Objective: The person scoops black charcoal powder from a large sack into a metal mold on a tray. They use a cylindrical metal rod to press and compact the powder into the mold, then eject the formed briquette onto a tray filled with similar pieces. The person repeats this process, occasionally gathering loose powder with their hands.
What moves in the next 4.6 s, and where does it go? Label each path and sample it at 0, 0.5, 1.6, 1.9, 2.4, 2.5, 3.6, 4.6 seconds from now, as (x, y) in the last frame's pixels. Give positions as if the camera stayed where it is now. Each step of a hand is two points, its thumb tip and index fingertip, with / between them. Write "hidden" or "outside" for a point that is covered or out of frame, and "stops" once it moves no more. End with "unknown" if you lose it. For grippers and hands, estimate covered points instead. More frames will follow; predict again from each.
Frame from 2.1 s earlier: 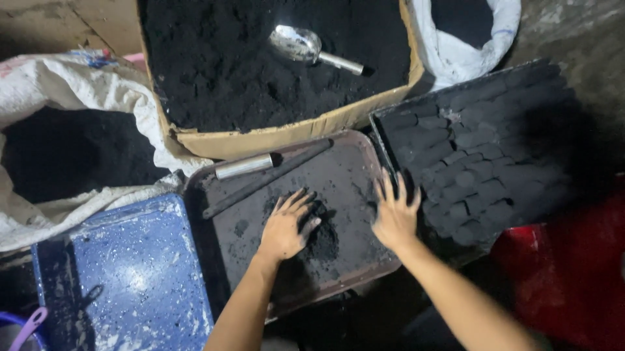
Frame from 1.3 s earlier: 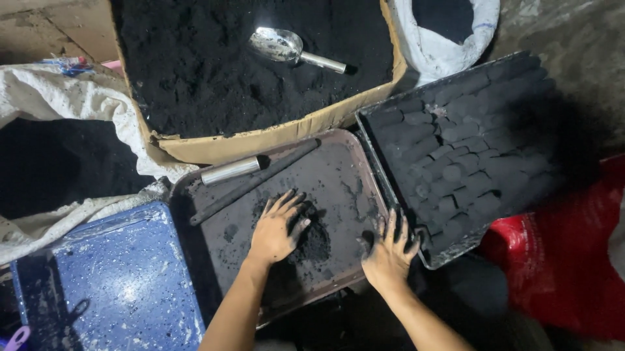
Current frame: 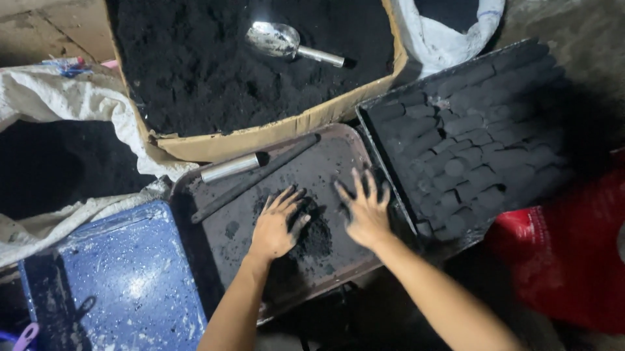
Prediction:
right hand: (345, 218)/(341, 186) (378, 223)/(371, 196) (416, 242)/(392, 245) (410, 249)/(389, 252) (388, 244)/(358, 265) (376, 252)/(346, 265) (363, 225)/(330, 242) (366, 284)/(338, 267)

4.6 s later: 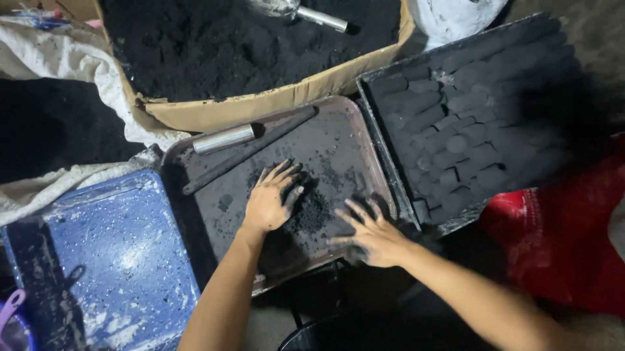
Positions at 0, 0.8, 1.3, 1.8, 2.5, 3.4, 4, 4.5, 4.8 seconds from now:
small mound of black charcoal powder: (307, 207) (309, 205) (308, 204) (308, 202) (298, 205) (284, 194) (282, 204) (280, 191) (278, 206)
left hand: (303, 185)/(302, 177) (304, 186)/(305, 177) (304, 184)/(303, 175) (304, 184)/(305, 175) (283, 193)/(271, 167) (275, 181)/(278, 182) (275, 201)/(268, 179) (276, 190)/(272, 175) (293, 237)/(258, 191)
right hand: (359, 258)/(332, 241) (343, 215)/(333, 181) (327, 195)/(323, 165) (324, 177)/(318, 149) (309, 221)/(328, 185) (286, 196)/(288, 176) (288, 228)/(277, 181) (285, 191)/(279, 179) (302, 232)/(285, 187)

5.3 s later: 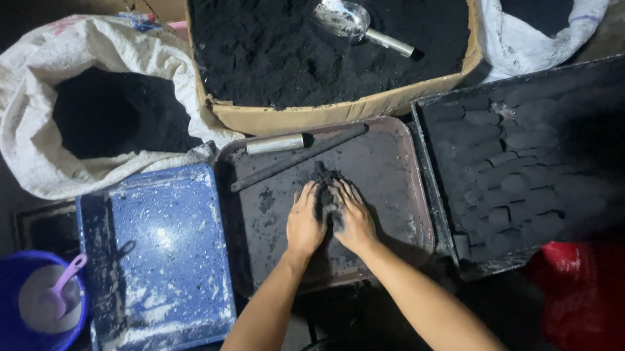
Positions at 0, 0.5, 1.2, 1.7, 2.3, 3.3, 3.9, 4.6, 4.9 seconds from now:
small mound of black charcoal powder: (327, 202) (319, 215) (326, 200) (321, 196) (313, 207) (320, 194) (324, 198) (322, 195) (318, 203)
left hand: (330, 210)/(319, 184) (315, 278)/(269, 233) (341, 224)/(320, 183) (324, 196)/(316, 178) (301, 222)/(280, 199) (317, 197)/(314, 189) (325, 198)/(322, 183) (314, 196)/(315, 193) (304, 209)/(298, 192)
right hand: (337, 224)/(334, 185) (358, 258)/(349, 208) (339, 234)/(327, 184) (322, 210)/(324, 186) (324, 227)/(328, 182) (323, 196)/(324, 184) (315, 236)/(331, 189) (326, 197)/(330, 182) (321, 235)/(334, 184)

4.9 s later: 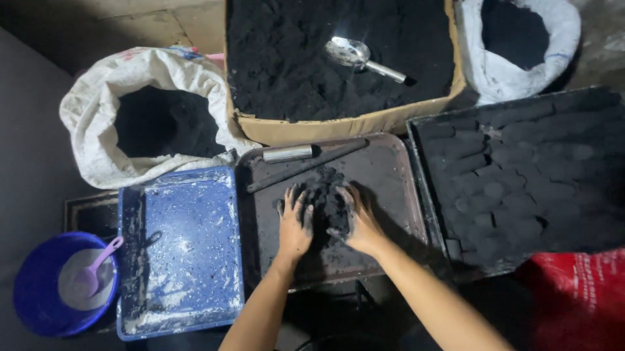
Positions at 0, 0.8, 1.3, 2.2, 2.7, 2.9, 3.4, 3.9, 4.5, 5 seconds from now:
left hand: (312, 206)/(308, 193) (328, 189)/(328, 181) (330, 234)/(311, 191) (327, 219)/(306, 182) (328, 187)/(309, 170) (329, 186)/(313, 169) (322, 212)/(304, 187) (307, 251)/(306, 201) (342, 221)/(317, 184) (328, 223)/(328, 196)
right hand: (327, 232)/(339, 188) (327, 203)/(333, 187) (327, 201)/(324, 174) (353, 198)/(358, 179) (343, 173)/(346, 160) (331, 183)/(328, 168) (338, 208)/(337, 185) (340, 247)/(333, 210) (321, 191)/(316, 184) (350, 222)/(333, 201)

